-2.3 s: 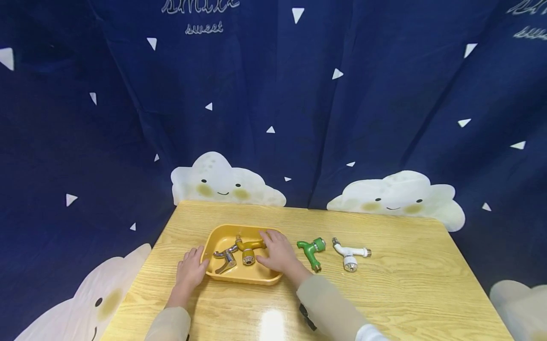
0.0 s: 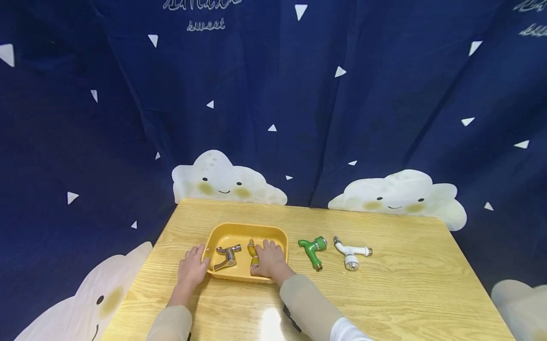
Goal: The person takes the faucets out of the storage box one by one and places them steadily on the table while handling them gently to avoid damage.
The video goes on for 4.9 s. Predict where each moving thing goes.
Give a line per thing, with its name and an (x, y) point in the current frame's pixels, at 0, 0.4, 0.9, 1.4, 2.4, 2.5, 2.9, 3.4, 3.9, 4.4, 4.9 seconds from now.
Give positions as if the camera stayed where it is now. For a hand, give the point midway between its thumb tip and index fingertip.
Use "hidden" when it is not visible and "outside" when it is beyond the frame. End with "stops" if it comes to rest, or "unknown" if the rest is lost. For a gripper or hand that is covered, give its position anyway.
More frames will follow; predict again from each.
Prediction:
gold faucet: (256, 255) (256, 256) (251, 248) (256, 240) (292, 248) (295, 252) (302, 266) (303, 273) stops
right hand: (257, 260) (256, 261) (252, 252) (254, 244) (289, 253) (293, 256) (300, 268) (302, 276) stops

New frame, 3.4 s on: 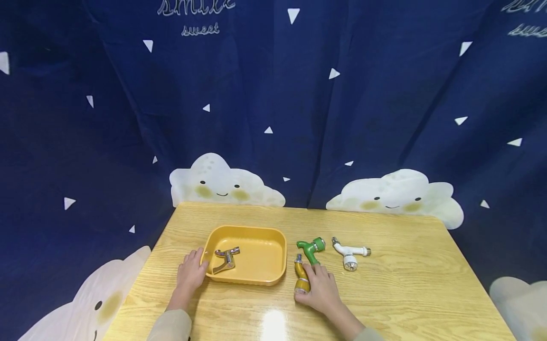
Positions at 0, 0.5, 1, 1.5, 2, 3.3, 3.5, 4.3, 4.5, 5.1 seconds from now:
right hand: (301, 277) (301, 279) (301, 279) (300, 278) (283, 258) (238, 253) (237, 255) (227, 260) (225, 261) (223, 265)

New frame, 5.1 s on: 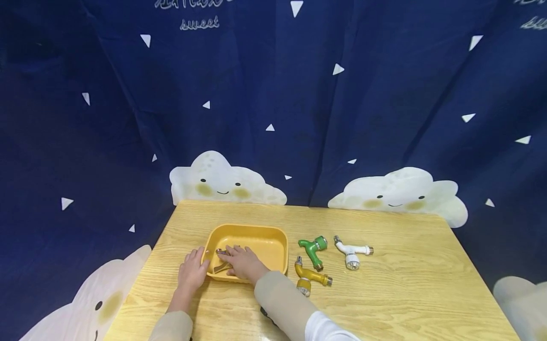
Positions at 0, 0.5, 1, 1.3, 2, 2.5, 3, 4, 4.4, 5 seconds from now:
chrome lever faucet: (224, 259) (226, 257) (227, 258) (229, 260) (236, 262) (240, 265) (243, 266) (251, 260) (266, 259) (306, 259)
right hand: (224, 264) (224, 268) (230, 269) (235, 267) (237, 264) (241, 264) (243, 264) (250, 259) (266, 256) (305, 256)

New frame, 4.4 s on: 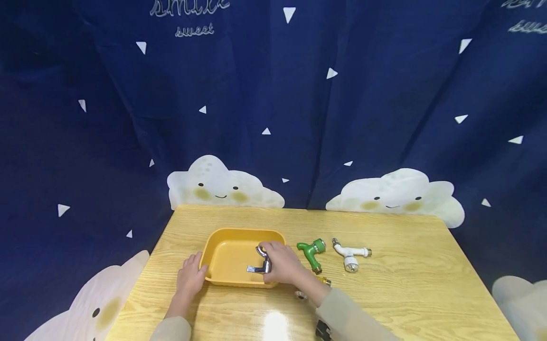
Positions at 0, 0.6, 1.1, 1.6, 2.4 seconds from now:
chrome lever faucet: (264, 262) (304, 262) (331, 269) (346, 278) (352, 286)
right hand: (264, 260) (304, 259) (331, 266) (346, 275) (352, 283)

